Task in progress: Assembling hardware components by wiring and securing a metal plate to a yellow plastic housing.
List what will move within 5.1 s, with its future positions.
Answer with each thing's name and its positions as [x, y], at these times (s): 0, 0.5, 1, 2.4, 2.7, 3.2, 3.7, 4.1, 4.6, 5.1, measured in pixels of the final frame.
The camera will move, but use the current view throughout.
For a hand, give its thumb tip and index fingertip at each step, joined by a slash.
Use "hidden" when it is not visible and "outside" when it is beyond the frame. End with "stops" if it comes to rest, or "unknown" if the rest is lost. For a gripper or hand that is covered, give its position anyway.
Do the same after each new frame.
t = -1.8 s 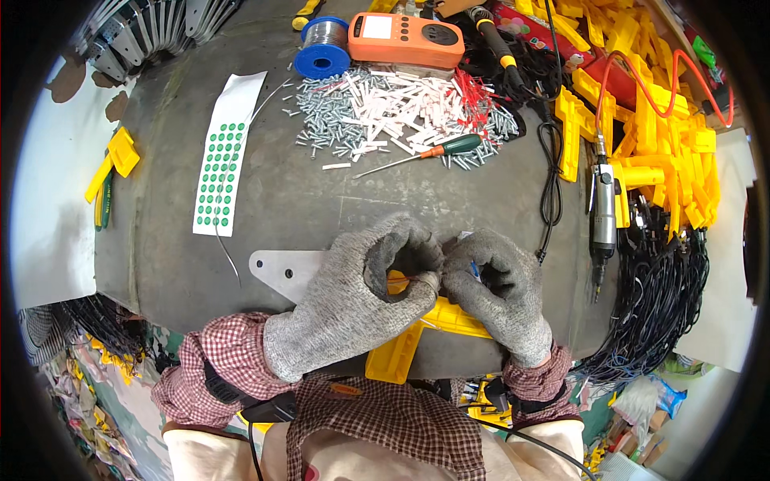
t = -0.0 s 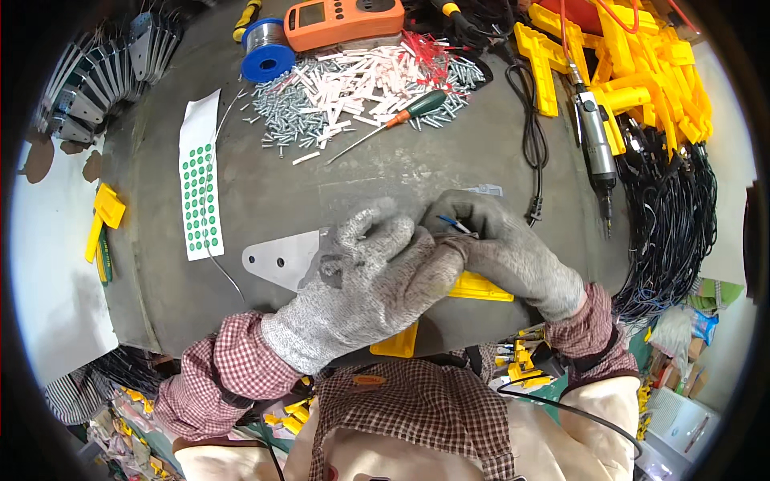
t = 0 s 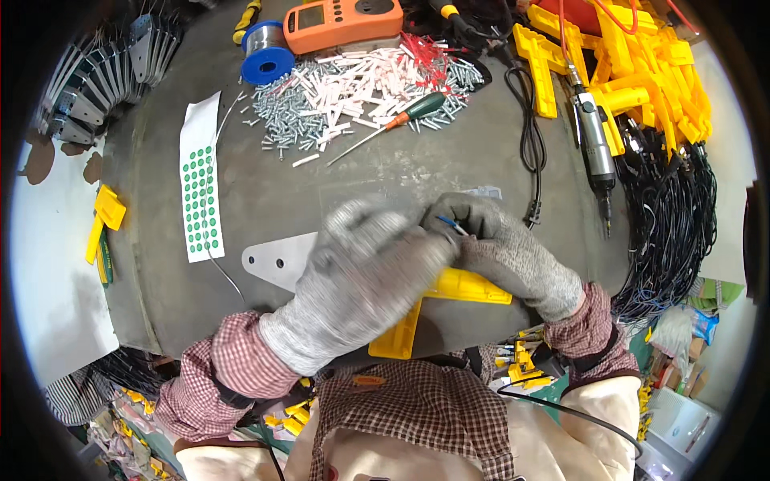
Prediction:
left hand: [404, 257]/[420, 233] [406, 262]/[433, 248] [343, 248]/[357, 209] [419, 264]/[404, 223] [422, 260]/[420, 220] [416, 260]/[422, 232] [408, 283]/[430, 264] [409, 271]/[411, 234] [434, 269]/[429, 215] [398, 256]/[414, 226]
right hand: [432, 253]/[427, 232] [436, 259]/[431, 232] [428, 215]/[424, 217] [438, 238]/[435, 226] [443, 245]/[443, 238] [444, 258]/[445, 231] [436, 258]/[423, 227] [434, 265]/[433, 242] [439, 257]/[439, 228] [445, 259]/[434, 237]

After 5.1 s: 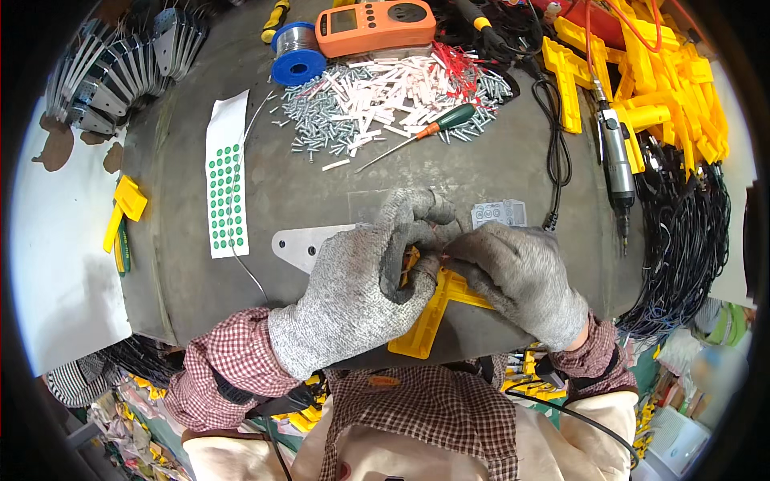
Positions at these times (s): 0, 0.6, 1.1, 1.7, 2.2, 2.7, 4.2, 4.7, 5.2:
black power cord: [558, 147] [556, 146] [548, 232] stops
black and yellow soldering iron: [473, 14] [473, 14] [481, 5] [538, 120] [528, 130] [523, 134] [525, 149] [587, 75] [453, 6]
strand of solder wire: [229, 234] [229, 234] [306, 232] [442, 230] [426, 230] [339, 189] hidden [242, 195] [242, 195]
left hand: [423, 263]/[440, 235] [382, 286]/[406, 256] [342, 252]/[355, 231] [422, 217]/[434, 197] [413, 237]/[429, 218] [417, 243]/[432, 222] [399, 287]/[417, 264] [446, 297]/[445, 267] [493, 275]/[512, 256]
right hand: [467, 268]/[458, 246] [455, 241]/[459, 243] [467, 19]/outside [558, 81]/[535, 93] [548, 82]/[526, 95] [542, 85]/[518, 99] [540, 87]/[519, 102] [617, 80]/[609, 73] [466, 10]/outside

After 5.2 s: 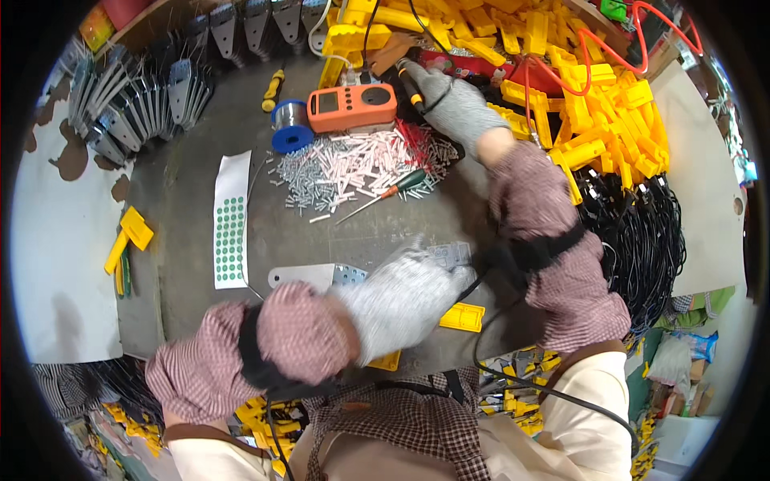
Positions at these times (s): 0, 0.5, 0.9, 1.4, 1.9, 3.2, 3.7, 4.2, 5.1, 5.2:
yellow plastic housing base: [455, 316] [455, 316] [402, 319] [402, 320] [406, 320] [377, 279] [370, 279] [374, 282] stops
perforated metal heating plate: [315, 277] [315, 277] [315, 277] [315, 277] [315, 277] [275, 287] [272, 288] [268, 289] stops
black power cord: [473, 286] [473, 286] [473, 286] [473, 286] [473, 286] [473, 286] [473, 286] [474, 260] [475, 208] [490, 205]
green and orange screwdriver: [390, 191] [390, 191] [390, 191] [390, 191] [390, 191] [430, 231] [410, 265] [402, 230] [390, 175] [390, 175]
left hand: [441, 300]/[455, 285] [455, 312]/[455, 296] [369, 315]/[374, 295] [372, 324]/[384, 297] [376, 327]/[381, 313] [381, 327]/[372, 297] [392, 336]/[374, 298] [451, 255]/[432, 204] [377, 298]/[377, 263] [361, 308]/[363, 282]
right hand: [422, 92]/[414, 69] [480, 255]/[485, 244] [433, 307]/[421, 296] [419, 288]/[418, 289] [410, 265]/[417, 259] [428, 243]/[421, 225] [388, 287]/[396, 262] [378, 290]/[393, 275] [470, 287]/[463, 267] [463, 284]/[456, 263]

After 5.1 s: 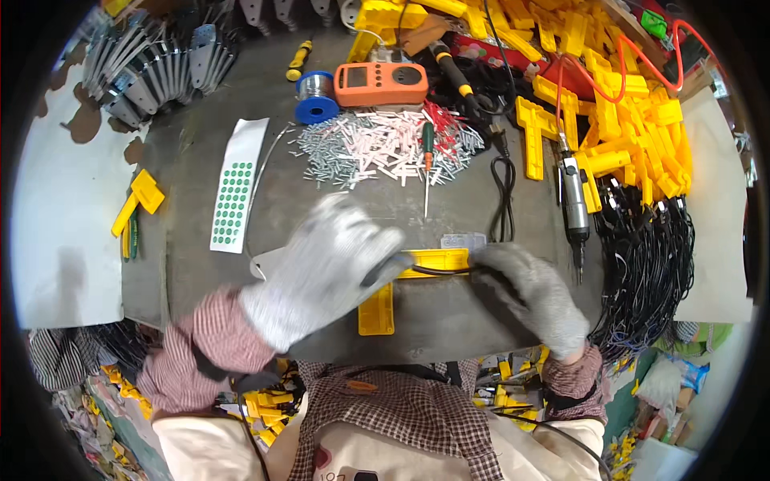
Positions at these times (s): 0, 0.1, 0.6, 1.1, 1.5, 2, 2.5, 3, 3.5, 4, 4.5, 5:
yellow plastic housing base: [397, 271] [394, 265] [379, 260] [382, 268] [397, 265] [394, 265] hidden hidden hidden hidden hidden hidden
perforated metal heating plate: [267, 263] [271, 264] [296, 270] [295, 277] [308, 276] [306, 276] [302, 268] [310, 274] stops
yellow plastic housing cover: [534, 130] [534, 130] [534, 130] [534, 130] [605, 96] [520, 282] [387, 262] [390, 272] [390, 272] [390, 267] [383, 274] [383, 274]
black power cord: [503, 198] [518, 198] [506, 201] [514, 182] stops
left hand: [390, 279]/[395, 243] [372, 288]/[377, 261] [380, 313]/[389, 290] [387, 339]/[376, 295] [411, 347]/[392, 299] [403, 349]/[387, 303] [371, 337]/[387, 299] [321, 178]/[301, 148] [313, 156]/[309, 146] [367, 347]/[380, 333] [311, 168]/[291, 136] [308, 143]/[310, 134]
right hand: [487, 280]/[482, 258] [480, 275]/[475, 252] [420, 284]/[399, 267] [463, 206]/[451, 191] [611, 134]/[639, 118] [466, 242]/[469, 233] [416, 231]/[423, 223] [356, 179]/[351, 160] [337, 148]/[341, 134] [415, 340]/[406, 328] [355, 180]/[344, 166] [334, 142]/[327, 129]

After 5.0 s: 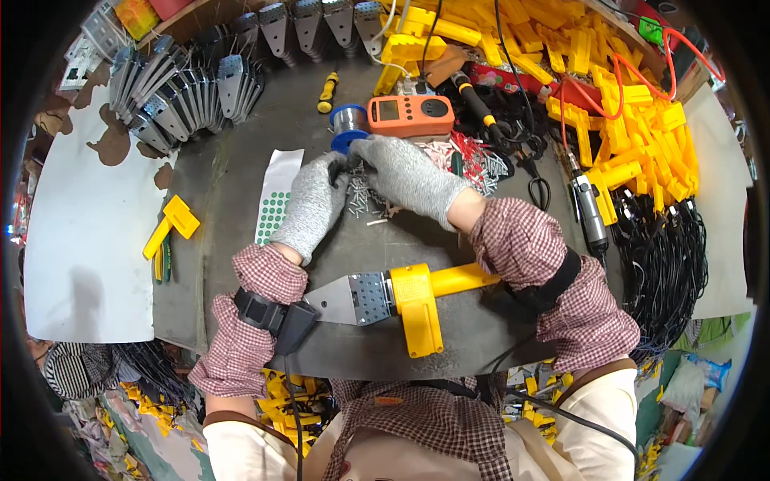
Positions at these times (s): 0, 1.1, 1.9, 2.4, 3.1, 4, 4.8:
yellow plastic housing cover: [421, 295] [423, 342] [415, 297] [427, 299] [472, 277] [430, 343] [443, 333]
silver pneumatic screwdriver: [590, 214] [590, 214] [590, 214] [590, 214] [615, 225] [594, 267] [504, 414]
left hand: [343, 175]/[344, 167] [468, 288]/[486, 266] [400, 212]/[401, 198] [396, 283]/[438, 253] [475, 292]/[475, 255] [472, 287]/[479, 252] [484, 283]/[473, 260]
right hand: [368, 174]/[361, 162] [484, 298]/[486, 281] [481, 293]/[482, 277] [489, 295]/[492, 281] [630, 229]/[610, 189] [617, 266]/[613, 218] [495, 463]/[470, 421]

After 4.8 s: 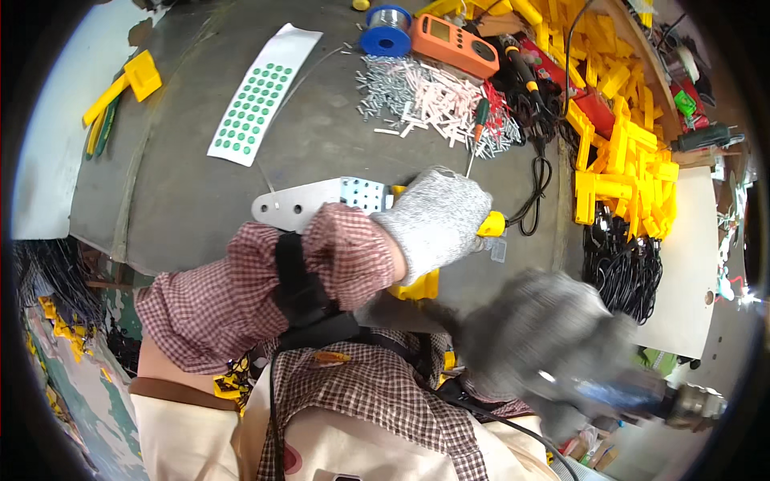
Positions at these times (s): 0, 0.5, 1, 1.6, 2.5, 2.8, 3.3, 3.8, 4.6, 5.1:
yellow plastic housing base: hidden hidden hidden hidden [396, 334] [384, 225] [375, 244] [375, 244] [365, 263] [374, 265]
perforated metal heating plate: [322, 201] [322, 201] [295, 208] [265, 216] [369, 270] [402, 286] [437, 271] [437, 271] [424, 263] [411, 265]
yellow plastic housing cover: [421, 283] [424, 283] [421, 244] [428, 246] [459, 285] hidden hidden hidden hidden hidden
black power cord: [537, 190] [537, 190] [537, 190] [537, 190] [537, 190] [445, 85] [247, 100] stops
silver pneumatic screwdriver: [577, 379] [562, 371] [575, 173] [579, 143] [593, 252] stops
left hand: [478, 238]/[469, 211] [478, 243]/[466, 220] [416, 229]/[423, 194] [413, 228]/[418, 189] [455, 302]/[451, 270] [353, 153]/[345, 183] [442, 142]/[453, 135] [435, 164]/[447, 155] [429, 258]/[424, 253] [392, 303]/[413, 245]
right hand: [568, 436]/[566, 387] [537, 397]/[571, 345] [670, 270]/[645, 183] [595, 172]/[574, 116] [544, 196]/[557, 187] [514, 150]/[527, 108] [498, 141]/[499, 126] [523, 200]/[520, 203] [440, 305]/[438, 289] [431, 288]/[429, 270]

